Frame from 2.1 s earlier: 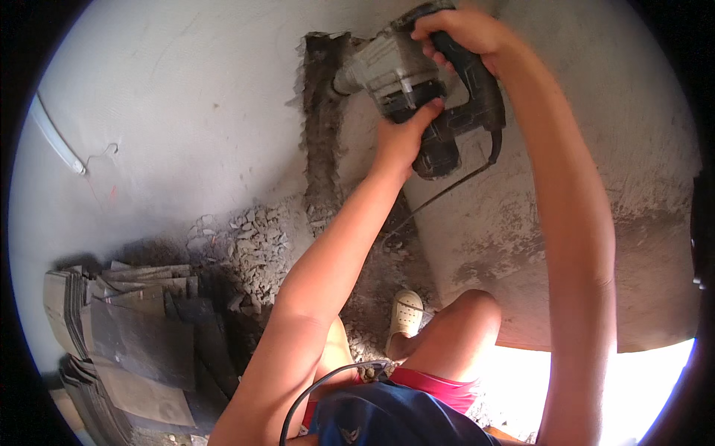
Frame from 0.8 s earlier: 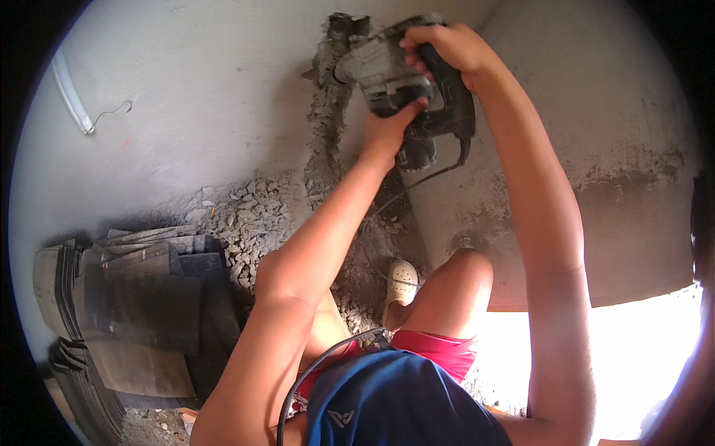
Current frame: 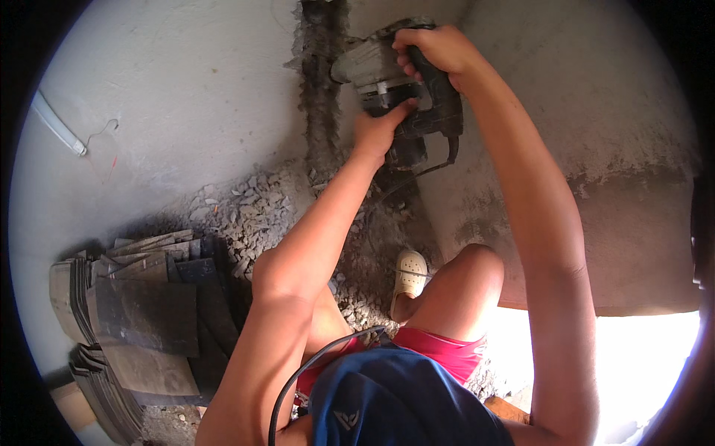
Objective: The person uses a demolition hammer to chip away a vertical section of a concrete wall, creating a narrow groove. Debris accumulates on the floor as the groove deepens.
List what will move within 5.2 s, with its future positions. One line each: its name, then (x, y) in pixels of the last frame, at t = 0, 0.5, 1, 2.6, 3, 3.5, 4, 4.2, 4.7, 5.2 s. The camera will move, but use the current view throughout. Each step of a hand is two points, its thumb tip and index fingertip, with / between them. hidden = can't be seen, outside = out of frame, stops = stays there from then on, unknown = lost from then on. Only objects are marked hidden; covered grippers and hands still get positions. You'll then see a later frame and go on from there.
grey and black demolition hammer: (391, 80) (419, 131) (415, 133) (327, 178) (327, 173) (339, 160) (353, 141) (347, 150) (343, 157) (329, 157)
left hand: (411, 100)/(401, 98) (432, 165)/(400, 158) (423, 163)/(397, 161) (345, 208)/(336, 194) (349, 200)/(341, 186) (339, 179)/(330, 166) (355, 160)/(348, 152) (363, 169)/(356, 161) (369, 175)/(363, 176) (344, 165)/(345, 166)
right hand: (392, 43)/(396, 52) (455, 120)/(456, 130) (446, 122)/(448, 132) (304, 221)/(307, 209) (287, 212)/(291, 202) (310, 196)/(309, 191) (316, 164)/(312, 162) (296, 180)/(293, 181) (287, 189)/(288, 187) (280, 187)/(280, 187)

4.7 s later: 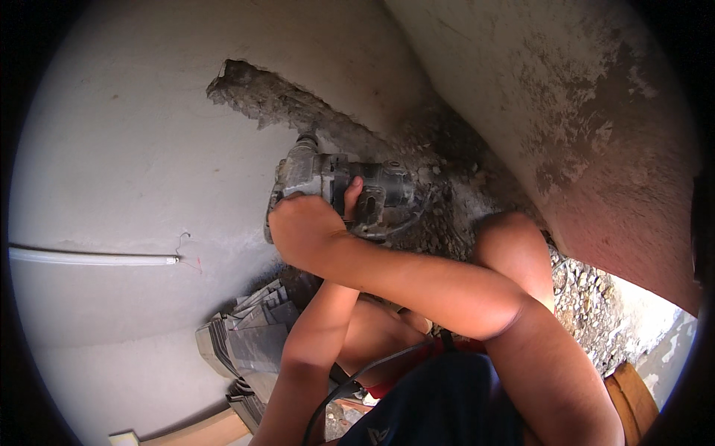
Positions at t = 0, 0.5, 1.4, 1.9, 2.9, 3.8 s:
grey and black demolition hammer: (326, 181) (325, 182) (314, 185) (332, 148) (357, 190) (358, 189)
left hand: (358, 182)/(369, 179) (348, 178)/(363, 172) (333, 180)/(349, 164) (392, 176)/(386, 167) (379, 205)/(388, 200) (372, 213)/(391, 214)
right hand: (288, 236)/(292, 232) (284, 236)/(288, 234) (275, 242)/(275, 237) (317, 182)/(344, 172) (352, 250)/(357, 224) (363, 252)/(364, 225)

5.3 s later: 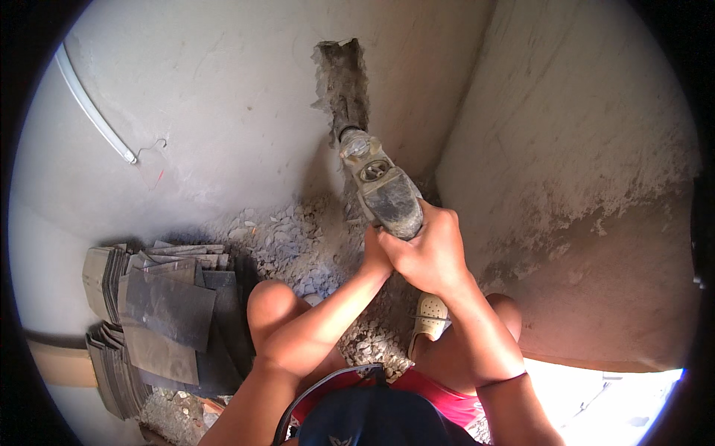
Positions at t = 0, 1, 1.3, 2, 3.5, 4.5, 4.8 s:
grey and black demolition hammer: (385, 192) (355, 126) (356, 120) (351, 120) (439, 160) (437, 158) (414, 160)
left hand: (392, 216)/(395, 208) (399, 142)/(390, 130) (400, 134)/(394, 127) (390, 143)/(388, 135) (451, 193)/(414, 192) (451, 189)/(412, 188) (433, 190)/(415, 182)
right hand: (385, 230)/(393, 211) (337, 97)/(353, 110) (332, 89)/(346, 104) (328, 90)/(347, 103) (475, 151)/(472, 160) (472, 148)/(470, 157) (437, 151)/(443, 165)

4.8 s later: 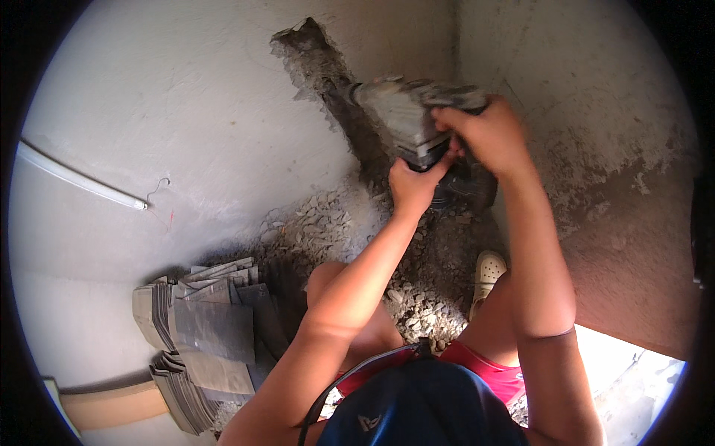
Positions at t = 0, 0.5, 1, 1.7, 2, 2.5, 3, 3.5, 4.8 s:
grey and black demolition hammer: (418, 128) (429, 139) (445, 139) (444, 133) (423, 139) (398, 165) (357, 122) (304, 60) (324, 44)
left hand: (447, 155)/(427, 149) (456, 171)/(436, 164) (468, 170)/(428, 169) (463, 167)/(423, 168) (448, 169)/(420, 158) (445, 202)/(417, 164) (406, 124)/(401, 111) (322, 67)/(360, 53) (325, 47)/(361, 45)
right hand: (438, 114)/(450, 127) (463, 125)/(459, 136) (481, 121)/(482, 131) (479, 119)/(480, 130) (448, 130)/(450, 141) (397, 188)/(400, 186) (301, 112)/(342, 116) (233, 32)/(255, 30) (241, 8)/(260, 4)

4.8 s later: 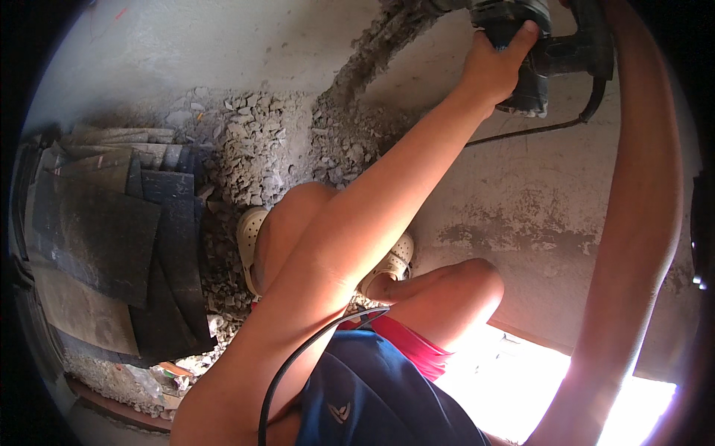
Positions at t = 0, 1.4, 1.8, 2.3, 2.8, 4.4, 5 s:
grey and black demolition hammer: (514, 16) (494, 47) (486, 40) outside outside (487, 24) (466, 9)
left hand: (531, 28)/(503, 32) (527, 92)/(505, 70) (531, 85)/(520, 78) (498, 7)/(494, 21) (493, 11)/(481, 31) (529, 50)/(513, 50) (516, 34)/(501, 30)
right hand: outside outside/(518, 5) outside outside outside outside outside

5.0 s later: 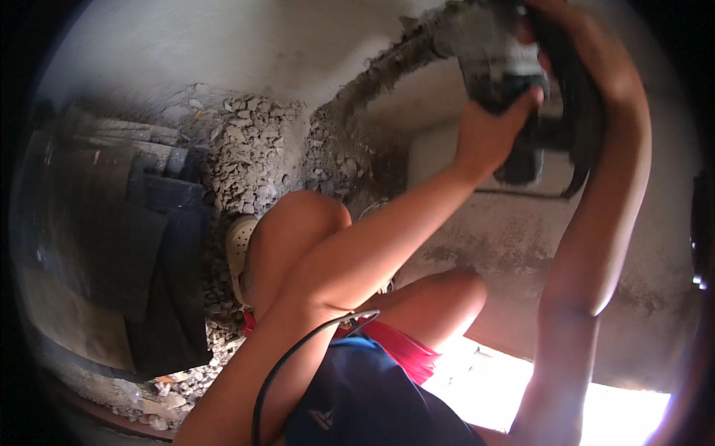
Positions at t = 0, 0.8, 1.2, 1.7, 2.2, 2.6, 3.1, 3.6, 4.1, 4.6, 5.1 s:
grey and black demolition hammer: (505, 65) (515, 83) (519, 73) (520, 87) (516, 90) (515, 85) (501, 84) (485, 141) (523, 169) (511, 140) (512, 133)
left hand: (541, 94)/(523, 81) (542, 119)/(525, 114) (546, 109)/(524, 108) (542, 121)/(514, 117) (533, 117)/(501, 105) (537, 112)/(492, 101) (531, 117)/(489, 103) (496, 167)/(473, 152) (526, 206)/(505, 177) (519, 178)/(493, 157) (516, 169)/(492, 153)
right hand: outside/(533, 28) (561, 34)/(553, 53) (553, 4)/(556, 35) (558, 30)/(558, 59) (548, 43)/(543, 64) (540, 33)/(533, 50) (535, 44)/(529, 56) (523, 121)/(514, 138) (576, 174)/(560, 178) (563, 139)/(551, 145) (555, 132)/(548, 145)

